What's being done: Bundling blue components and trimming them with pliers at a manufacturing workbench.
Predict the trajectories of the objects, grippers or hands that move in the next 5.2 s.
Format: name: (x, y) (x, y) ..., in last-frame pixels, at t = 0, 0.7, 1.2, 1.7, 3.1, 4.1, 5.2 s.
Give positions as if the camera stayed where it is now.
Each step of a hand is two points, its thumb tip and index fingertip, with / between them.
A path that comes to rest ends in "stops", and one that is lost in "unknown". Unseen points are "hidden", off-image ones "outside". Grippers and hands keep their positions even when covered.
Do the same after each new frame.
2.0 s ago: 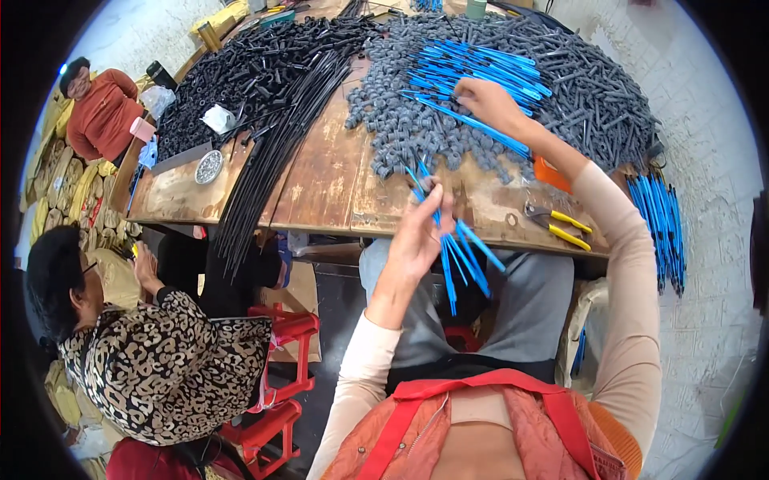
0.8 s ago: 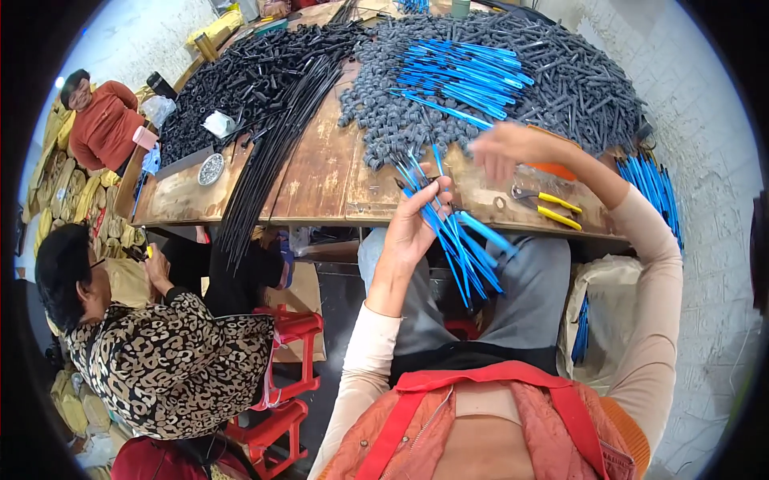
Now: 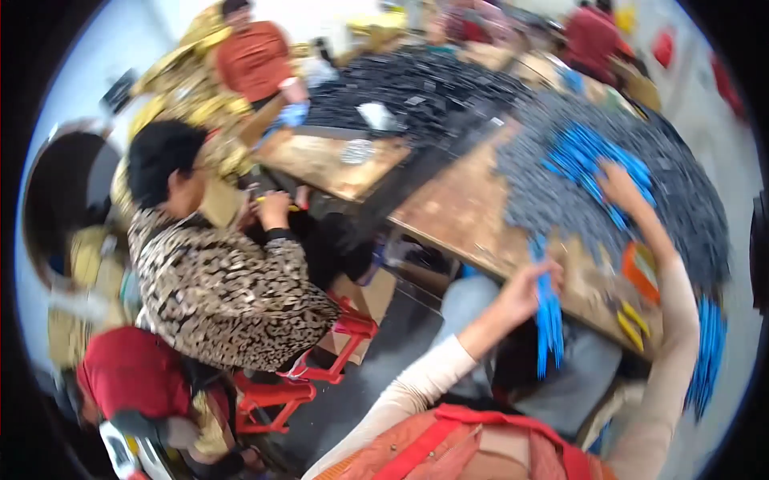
bundle of blue umbrella ribs: (546, 302) (553, 326) (549, 299) (544, 293) (538, 291) (533, 290) (541, 311)
blue umbrella rib: (601, 198) (587, 297) (584, 275) (562, 273) hidden hidden hidden
left hand: (541, 264)/(545, 256) (524, 260)/(546, 254) (539, 256)/(554, 255) (537, 245)/(549, 244) (543, 249)/(537, 241) (540, 244)/(540, 231) (547, 289)/(546, 281)
right hand: (593, 177)/(593, 166) (589, 304)/(590, 307) (584, 286)/(586, 291) (573, 180)/(574, 170) (562, 259)/(558, 261) (617, 219)/(611, 226) (573, 292)/(578, 299)

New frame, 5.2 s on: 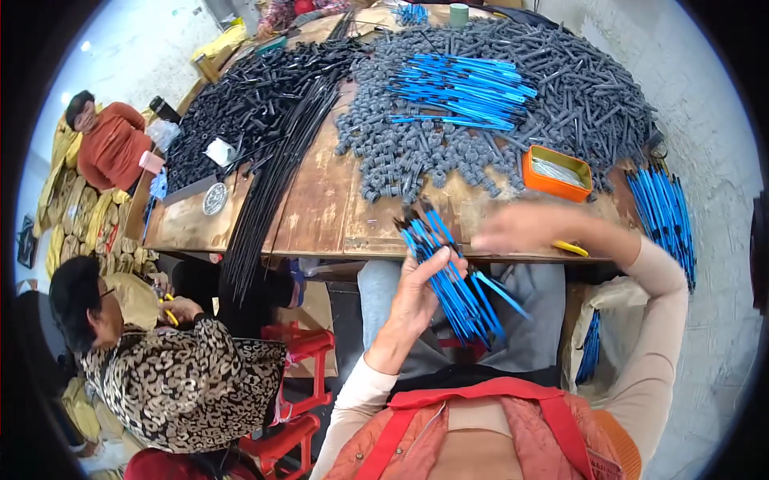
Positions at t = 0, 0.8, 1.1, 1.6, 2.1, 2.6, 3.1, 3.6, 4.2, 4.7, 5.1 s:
bundle of blue umbrella ribs: (447, 274) (441, 252) (439, 269) (480, 293) (466, 334) (486, 254) (477, 293) (471, 274) (474, 276) (471, 261) (468, 300)
blue umbrella rib: hidden (480, 60) (537, 72) (519, 295) (488, 336) hidden hidden hidden hidden hidden hidden
left hand: (443, 249)/(440, 239) (428, 214)/(434, 207) (429, 225)/(425, 216) (502, 268)/(493, 254) (483, 337)/(477, 323) (506, 253)/(506, 238) (481, 262)/(497, 250) (490, 259)/(498, 237) (489, 264)/(496, 245) (489, 251)/(491, 230) (482, 280)/(491, 268)
right hand: (477, 237)/(490, 239) (472, 57)/(473, 55) (530, 70)/(529, 71) (523, 287)/(512, 280) (492, 334)/(488, 323) (516, 339)/(511, 326) (534, 301)/(526, 294) (533, 268)/(525, 263) (552, 170)/(552, 163) (553, 164)/(553, 158) (552, 185)/(549, 176)

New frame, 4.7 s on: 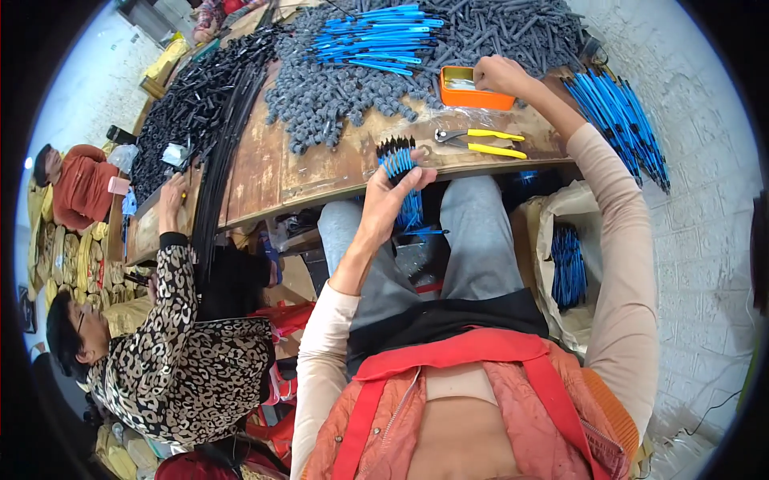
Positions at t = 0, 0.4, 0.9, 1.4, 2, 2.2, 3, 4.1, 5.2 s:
bundle of blue umbrella ribs: (405, 186) (409, 224) (419, 265) (423, 261) (425, 257) (427, 259) (431, 263) (430, 258) (418, 182)
thin metal wire: hidden (458, 85) (424, 221) (422, 211) (422, 208) (425, 210) (423, 220) (429, 206) (409, 155)
left hand: (419, 172)/(419, 154) (415, 200)/(426, 189) (425, 244)/(434, 232) (431, 239)/(442, 229) (427, 230)/(446, 226) (428, 230)/(448, 228) (436, 236)/(453, 240) (429, 225)/(452, 222) (428, 154)/(437, 143)
right hand: (481, 86)/(481, 81) (470, 97)/(467, 90) (454, 230)/(426, 215) (457, 213)/(432, 201) (462, 207)/(442, 199) (461, 208)/(439, 199) (452, 222)/(420, 205) (486, 203)/(464, 192) (481, 65)/(479, 63)

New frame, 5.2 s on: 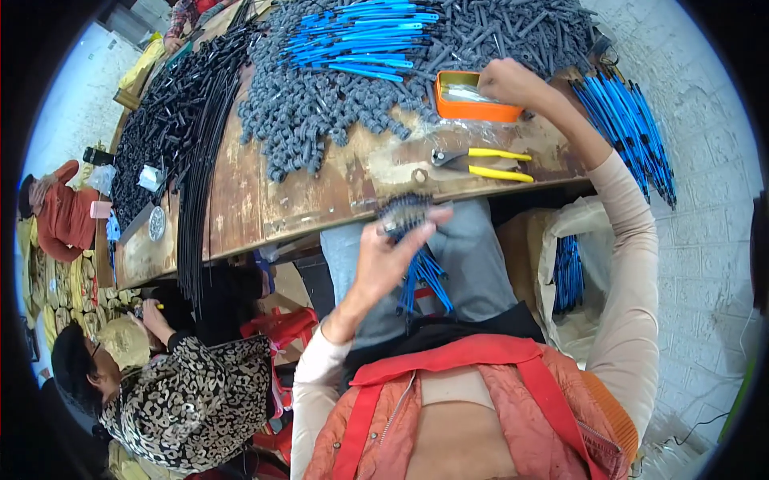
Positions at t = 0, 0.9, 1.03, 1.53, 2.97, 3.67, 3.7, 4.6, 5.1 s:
bundle of blue umbrella ribs: (415, 252) (401, 240) (401, 243) (400, 244) (403, 243) (407, 246) (407, 246) (409, 243) (397, 258)
thin metal wire: (406, 221) (376, 204) (379, 204) (377, 207) (381, 208) (380, 209) (379, 210) (383, 205) (399, 270)
thin metal wire: (471, 89) (413, 182) (413, 183) (411, 189) (404, 194) (399, 200) (398, 200) (386, 186) (401, 235)
left hand: (426, 221)/(436, 207) (412, 219)/(423, 204) (413, 220)/(424, 206) (415, 220)/(423, 207) (417, 221)/(429, 208) (419, 225)/(431, 211) (418, 224)/(431, 210) (422, 223)/(432, 208) (424, 263)/(406, 173)
right hand: (485, 91)/(482, 86) (450, 194)/(417, 175) (449, 195)/(417, 176) (446, 189)/(421, 180) (441, 196)/(410, 185) (439, 201)/(405, 192) (436, 204)/(402, 193) (458, 166)/(434, 150) (448, 217)/(389, 238)

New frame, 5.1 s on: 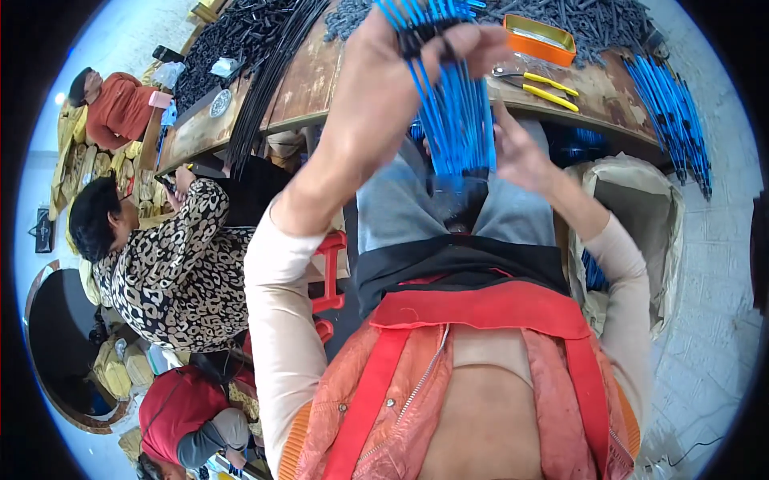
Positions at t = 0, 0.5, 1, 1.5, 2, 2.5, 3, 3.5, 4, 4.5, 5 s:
bundle of blue umbrella ribs: (451, 96) (453, 172) (438, 104) (433, 100) (429, 119) (438, 137) (444, 135) (445, 137) (446, 138) (446, 136) hidden
thin metal wire: (449, 129) (456, 190) (426, 81) (422, 88) (419, 95) (426, 135) (430, 120) (458, 122) (458, 139) (460, 131) hidden
thin metal wire: (455, 101) (464, 139) (432, 62) (430, 55) (429, 77) (429, 120) (430, 108) (456, 111) (455, 125) (457, 118) hidden
thin metal wire: hidden hidden hidden hidden hidden hidden (536, 40) (502, 52) (464, 69) (451, 66) (451, 68)
yellow-handled pliers: (536, 85) (536, 85) (536, 85) (536, 85) (536, 85) (536, 85) (536, 85) (556, 85) (545, 77) (544, 74) (550, 85)
left hand: (473, 29)/outside (460, 175)/(485, 158) (456, 101)/(464, 94) (432, 99)/(426, 83) (445, 122)/(442, 83) (447, 127)/(457, 100) (451, 122)/(456, 96) (454, 125)/(459, 94) (445, 134)/(459, 97) (448, 131)/(464, 89) unknown
right hand: (498, 98)/(443, 113) (488, 109)/(431, 132) (488, 104)/(480, 92) (426, 72)/(417, 74) (422, 98)/(413, 89) (525, 43)/(517, 34) (547, 40)/(548, 39) (499, 78)/(482, 63) (483, 82)/(467, 66) (472, 71)/(460, 61) (467, 75)/(457, 64)

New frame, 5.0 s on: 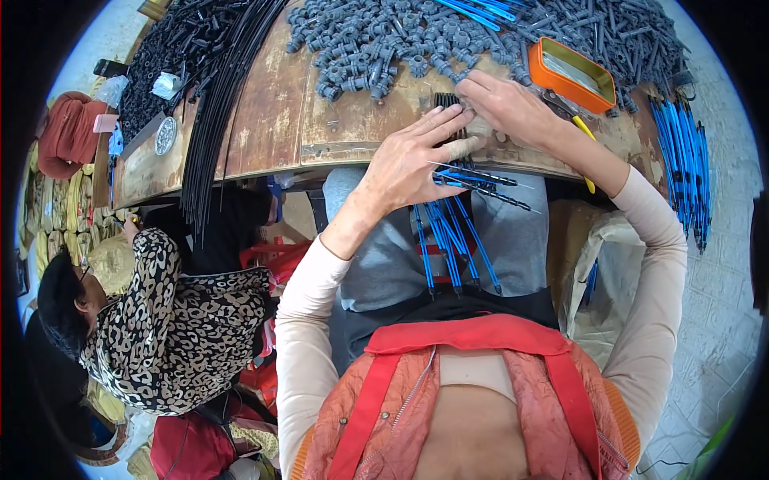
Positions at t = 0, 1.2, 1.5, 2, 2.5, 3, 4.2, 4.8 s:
bundle of blue umbrella ribs: hidden (491, 179) (488, 211) (489, 229) (493, 214) (486, 215) stops
thin metal wire: (459, 98) hidden hidden hidden (477, 148) (494, 135) stops
right hand: (478, 108)/(468, 94) (478, 200)/(463, 153) (473, 221)/(464, 175) (466, 223)/(463, 195) (482, 202)/(469, 181) (480, 190)/(463, 170) (471, 193)/(458, 170) (469, 185)/(455, 174)

